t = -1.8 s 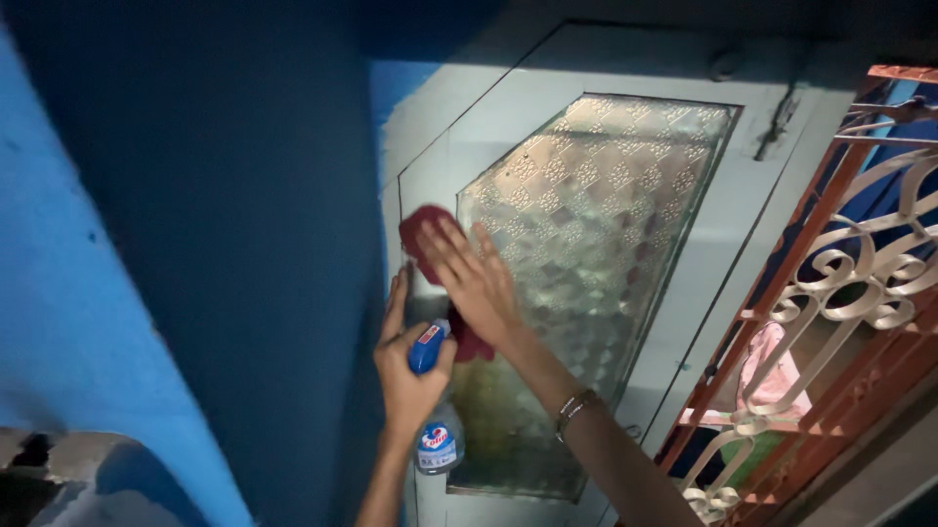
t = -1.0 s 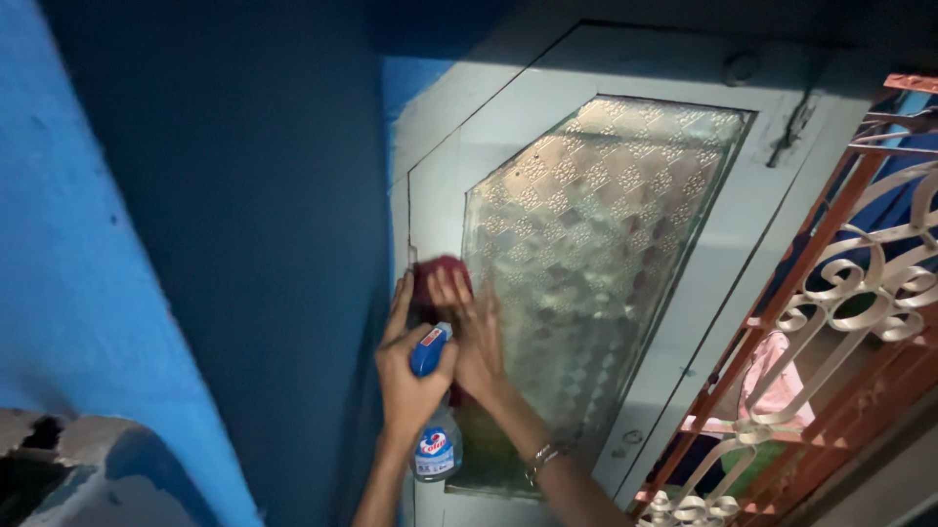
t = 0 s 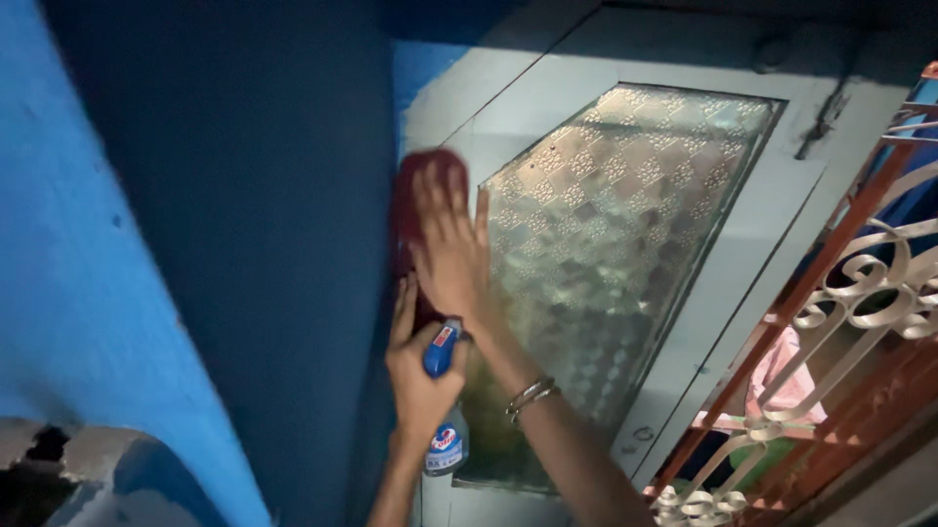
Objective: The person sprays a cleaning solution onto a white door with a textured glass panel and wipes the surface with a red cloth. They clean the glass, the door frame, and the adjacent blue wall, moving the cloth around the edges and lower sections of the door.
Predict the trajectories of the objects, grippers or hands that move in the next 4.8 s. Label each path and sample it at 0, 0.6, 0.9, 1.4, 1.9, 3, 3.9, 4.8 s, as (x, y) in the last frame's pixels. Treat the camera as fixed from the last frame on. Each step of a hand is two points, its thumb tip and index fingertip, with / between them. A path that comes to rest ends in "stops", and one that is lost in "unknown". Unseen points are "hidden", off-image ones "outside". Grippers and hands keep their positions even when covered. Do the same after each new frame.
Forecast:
dark red cloth: (419, 227) (433, 308) (435, 301) (451, 302) (448, 243) (465, 322) (486, 291) (430, 370)
clear spray bottle with blue nozzle: (444, 407) (447, 411) (452, 416) (453, 410) (455, 411) (453, 417) (448, 428) (430, 492)
left hand: (458, 343)/(451, 321) (457, 343)/(450, 331) (463, 346)/(453, 327) (462, 342)/(452, 336) (467, 344)/(457, 330) (466, 348)/(458, 338) (466, 357)/(456, 337) (436, 420)/(428, 425)
right hand: (414, 243)/(423, 180) (443, 346)/(435, 322) (442, 348)/(439, 304) (456, 342)/(458, 298) (460, 245)/(456, 192) (460, 361)/(467, 312) (488, 303)/(486, 254) (443, 402)/(429, 356)

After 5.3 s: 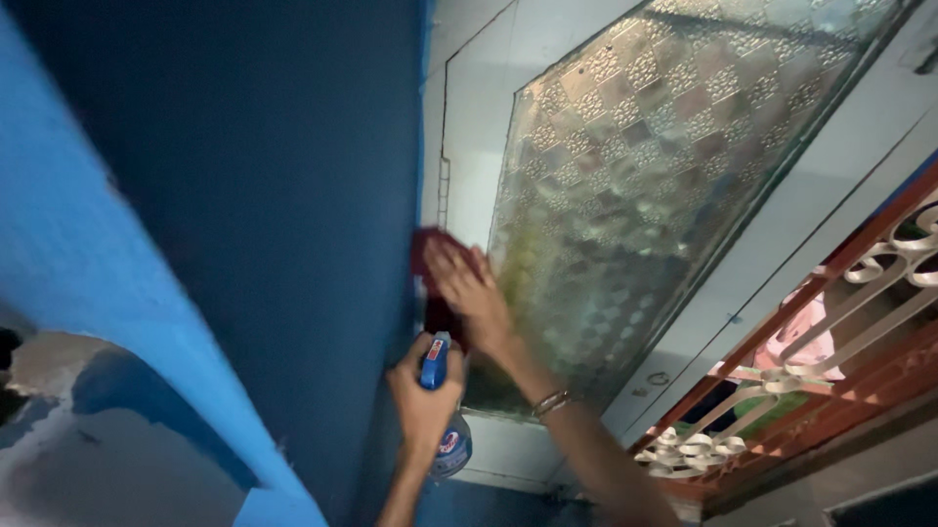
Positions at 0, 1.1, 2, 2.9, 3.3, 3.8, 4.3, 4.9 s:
dark red cloth: (438, 281) (450, 296) (459, 302) (516, 247) (530, 278) (519, 308) (509, 313) (511, 311)
clear spray bottle with blue nozzle: (444, 414) (431, 430) (426, 427) (459, 381) (454, 414) (441, 412) (432, 420) (443, 421)
left hand: (451, 346)/(445, 355) (440, 366)/(433, 371) (448, 372)/(436, 365) (482, 325)/(466, 316) (475, 353)/(457, 334) (452, 351)/(435, 338) (439, 364)/(419, 346) (452, 371)/(435, 355)
right hand: (455, 297)/(432, 255) (463, 313)/(452, 266) (464, 307)/(454, 264) (519, 248)/(516, 200) (534, 275)/(535, 239) (520, 304)/(514, 275) (510, 307)/(502, 279) (510, 304)/(500, 281)

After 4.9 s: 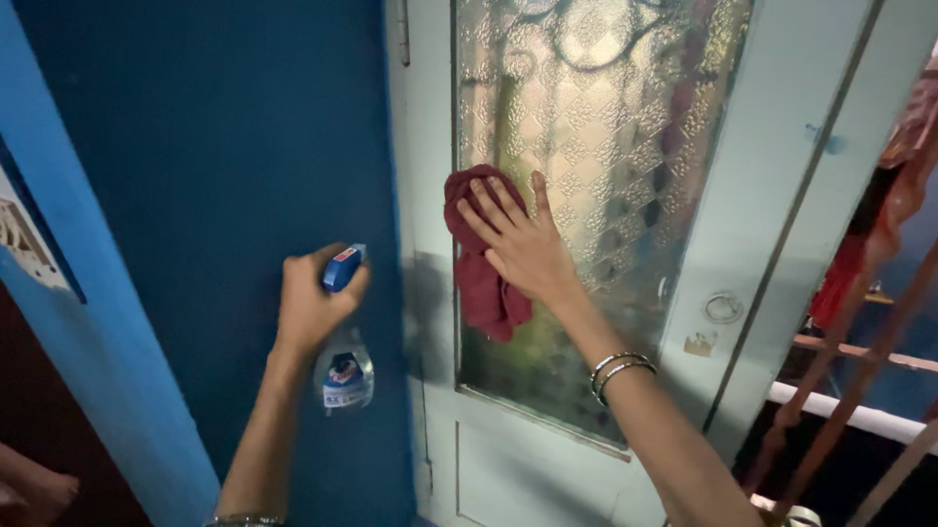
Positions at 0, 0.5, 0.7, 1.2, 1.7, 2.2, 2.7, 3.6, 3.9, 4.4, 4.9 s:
dark red cloth: (482, 255) (474, 238) (419, 175) (417, 291) (412, 284) (387, 164) (419, 237) (412, 226) (402, 390) (395, 339) (455, 459)
clear spray bottle with blue nozzle: (344, 341) (372, 292) (367, 278) (357, 269) (359, 238) (353, 297) (349, 344) (357, 412) (358, 459) (364, 480) (352, 507)
left hand: (366, 269)/(359, 255) (375, 208)/(368, 212) (371, 191)/(361, 200) (370, 182)/(363, 184) (380, 147)/(358, 137) (360, 220)/(353, 225) (368, 275)/(361, 280) (378, 350)/(367, 338) (376, 398)/(369, 393) (386, 422)/(381, 417) (372, 448)/(365, 436)
right hand: (487, 254)/(462, 198) (483, 230)/(455, 177) (429, 159)/(401, 91) (400, 269)/(398, 242) (413, 273)/(404, 245) (382, 146)/(375, 90) (427, 214)/(388, 196) (429, 224)/(405, 176) (405, 407)/(384, 369) (410, 350)/(397, 301) (463, 485)/(451, 437)

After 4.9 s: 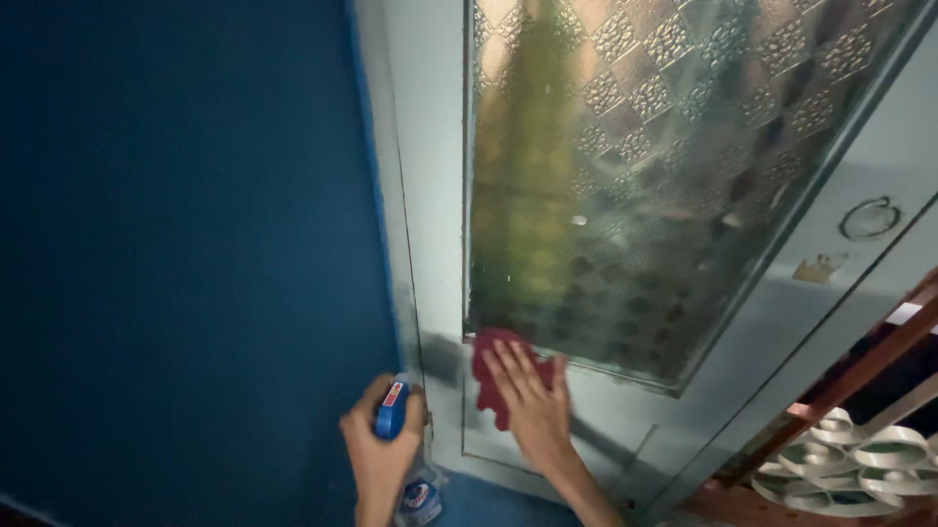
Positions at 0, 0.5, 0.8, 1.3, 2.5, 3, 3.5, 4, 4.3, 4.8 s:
dark red cloth: (498, 376) (496, 382) (575, 396) (596, 412) (688, 401) (733, 432) (735, 303) (732, 339) (728, 354) (770, 324)
clear spray bottle with blue nozzle: (410, 460) (452, 455) (483, 452) (539, 455) (694, 452) (733, 419) (699, 442) (714, 453) (728, 467) (737, 500)
left hand: (416, 392)/(403, 380) (464, 387)/(459, 383) (498, 395)/(491, 395) (561, 406)/(547, 391) (720, 432)/(701, 405) (768, 395)/(742, 378) (720, 407)/(698, 401) (745, 421)/(725, 415) (762, 434)/(741, 427) (762, 452)/(741, 449)
right hand: (511, 398)/(491, 355) (510, 389)/(499, 357) (571, 424)/(573, 382) (600, 435)/(611, 404) (683, 420)/(725, 394) (673, 439)/(706, 411) (750, 323)/(812, 276) (740, 353)/(768, 315) (710, 363)/(761, 341) (867, 333)/(866, 271)

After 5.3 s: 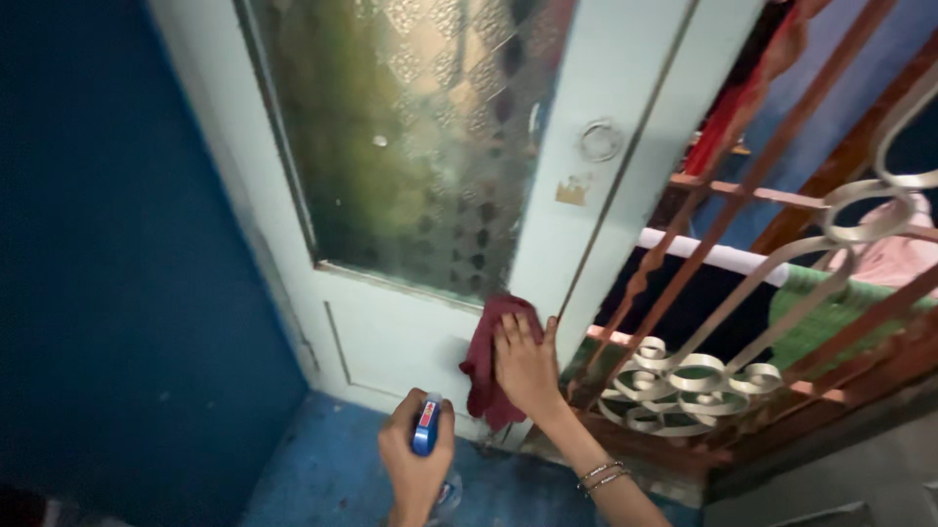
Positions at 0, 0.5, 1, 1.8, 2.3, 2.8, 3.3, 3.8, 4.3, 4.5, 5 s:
dark red cloth: (494, 359) (466, 353) (424, 382) (350, 409) (292, 394) (304, 303) (361, 308) (329, 317) (309, 314) (329, 316) (309, 301)
clear spray bottle with blue nozzle: (435, 463) (395, 418) (400, 424) (397, 432) (395, 438) (399, 406) (403, 387) (390, 378) (376, 364) (376, 361) (443, 355)
left hand: (444, 403)/(432, 410) (409, 390)/(400, 393) (403, 426)/(396, 399) (345, 393)/(340, 388) (298, 373)/(282, 378) (316, 294)/(287, 283) (385, 314)/(349, 298) (343, 310)/(316, 304) (314, 313)/(302, 302) (355, 326)/(326, 311) (317, 289)/(296, 283)
right hand: (501, 353)/(502, 327) (476, 356)/(480, 336) (437, 391)/(439, 359) (362, 393)/(354, 367) (374, 453)/(407, 412) (382, 391)/(385, 382) (386, 371)/(386, 377) (370, 352)/(369, 350) (343, 328)/(353, 346) (350, 327)/(359, 333) (424, 350)/(427, 347)

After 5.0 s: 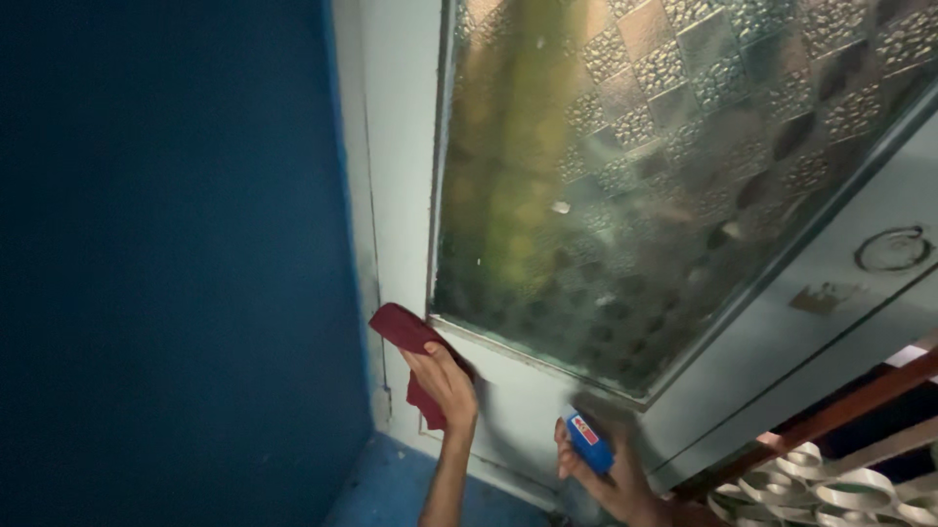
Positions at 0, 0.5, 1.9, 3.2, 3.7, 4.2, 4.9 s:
dark red cloth: (419, 356) (487, 381) (542, 397) (589, 458) (534, 434) (553, 443) (551, 461)
clear spray bottle with blue nozzle: (583, 461) (604, 440) (770, 466) (742, 460) stops
left hand: (433, 347)/(405, 331) (508, 380)/(463, 369) (568, 390)/(516, 381) (627, 462)/(581, 444) (545, 419)/(530, 412) (586, 469)/(576, 442) (572, 488)/(573, 466)
right hand: (560, 451)/(562, 445) (584, 428)/(597, 419) (751, 439)/(741, 401) (723, 422)/(723, 393) (720, 420)/(723, 387) (722, 420)/(723, 386) (725, 427)/(723, 387)

